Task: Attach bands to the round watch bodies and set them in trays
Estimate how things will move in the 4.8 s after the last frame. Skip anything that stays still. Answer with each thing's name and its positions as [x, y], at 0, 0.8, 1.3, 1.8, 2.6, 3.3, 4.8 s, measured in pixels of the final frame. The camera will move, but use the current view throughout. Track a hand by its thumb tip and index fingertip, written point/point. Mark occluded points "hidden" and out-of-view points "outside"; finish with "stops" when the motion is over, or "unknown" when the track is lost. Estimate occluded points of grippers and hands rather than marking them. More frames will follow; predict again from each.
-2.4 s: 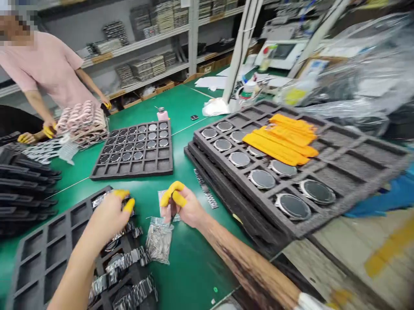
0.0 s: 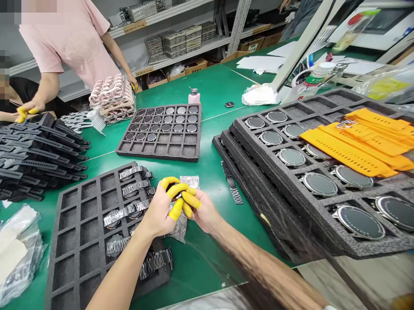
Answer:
round black watch body: [175, 197] [154, 191] [127, 188] [162, 193] [165, 198] [171, 196] [174, 201]
black metal link band: [182, 202] [164, 191] [143, 199] [173, 185] [178, 190] [176, 197] [179, 199]
left hand: [180, 200]/[189, 188] [168, 188]/[159, 182] [152, 178]/[152, 182] [179, 195]/[176, 182] [184, 202]/[186, 189] [165, 201]/[182, 184] [178, 198]/[185, 186]
right hand: [183, 193]/[185, 203] [177, 197]/[181, 197] [169, 198]/[169, 196] [183, 181]/[181, 181] [185, 192]/[182, 180] [178, 200]/[180, 209] [183, 193]/[183, 204]

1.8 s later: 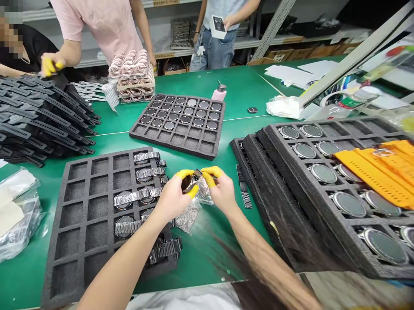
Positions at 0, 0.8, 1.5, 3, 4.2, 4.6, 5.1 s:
round black watch body: [188, 183] [193, 188] [195, 188] [202, 192] [158, 193] [120, 183] [121, 182]
black metal link band: [196, 177] [206, 182] [200, 189] [208, 191] [168, 187] [126, 180] [125, 178]
left hand: [197, 188]/[195, 174] [204, 196]/[205, 183] [180, 191]/[201, 177] [199, 190]/[206, 180] [157, 196]/[162, 175] [116, 192]/[126, 177] [145, 185]/[146, 170]
right hand: [201, 175]/[198, 175] [210, 185]/[203, 173] [202, 193]/[196, 202] [210, 186]/[203, 197] [170, 184]/[169, 177] [140, 178]/[127, 180] [234, 186]/[237, 178]

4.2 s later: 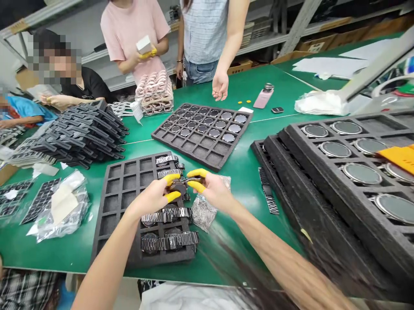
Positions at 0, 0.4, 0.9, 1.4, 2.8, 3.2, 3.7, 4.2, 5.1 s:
round black watch body: [177, 187] [147, 180] stops
black metal link band: [186, 183] [151, 178] stops
round black watch body: [185, 133] [185, 133] [185, 133] [185, 133] [185, 133] [185, 133] [185, 133] [186, 129] [208, 189]
black metal link band: [268, 191] [268, 191] [268, 191] [265, 187] [216, 170] [225, 171] [250, 181] [295, 157] [234, 182]
left hand: [176, 191]/[181, 174] [143, 188]/[151, 176] [166, 181]/[167, 169] [225, 188]/[226, 187] [215, 175]/[212, 179] [220, 179]/[217, 183] [216, 194]/[225, 194] [189, 134]/[187, 130] [204, 194]/[224, 183]
right hand: [187, 181]/[187, 175] [162, 177]/[152, 178] [258, 188]/[261, 181] [262, 193]/[258, 187] [215, 178]/[218, 181] [217, 182]/[219, 186] [241, 191]/[232, 190] [274, 172]/[256, 180] [216, 194]/[214, 203]

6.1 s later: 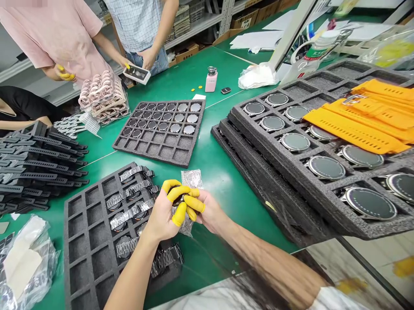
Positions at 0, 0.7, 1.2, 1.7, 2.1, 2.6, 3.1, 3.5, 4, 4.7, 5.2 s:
round black watch body: [177, 201] [156, 191] [169, 201] [144, 192] [165, 195] [170, 198] [170, 205] [169, 203] [176, 200] stops
black metal link band: [184, 200] [182, 200] [183, 194] [159, 200] [176, 189] [181, 191] [180, 199] [180, 202] [183, 198] [183, 197] [184, 204]
left hand: [184, 203]/[190, 191] [167, 189]/[159, 187] [184, 200]/[176, 193] [160, 185]/[160, 183] [173, 194]/[174, 183] [176, 197]/[177, 185] [191, 206]/[190, 196] [187, 202]/[187, 197] [168, 202]/[185, 184] [181, 201]/[187, 187] [177, 197]/[187, 188]
right hand: [185, 198]/[185, 206] [180, 211]/[178, 206] [187, 187]/[183, 191] [185, 206]/[183, 209] [186, 190]/[189, 190] [185, 191]/[187, 193] [185, 203]/[181, 194] [187, 199]/[186, 195] [181, 204]/[180, 210] [183, 195]/[184, 203] [188, 192]/[185, 200]

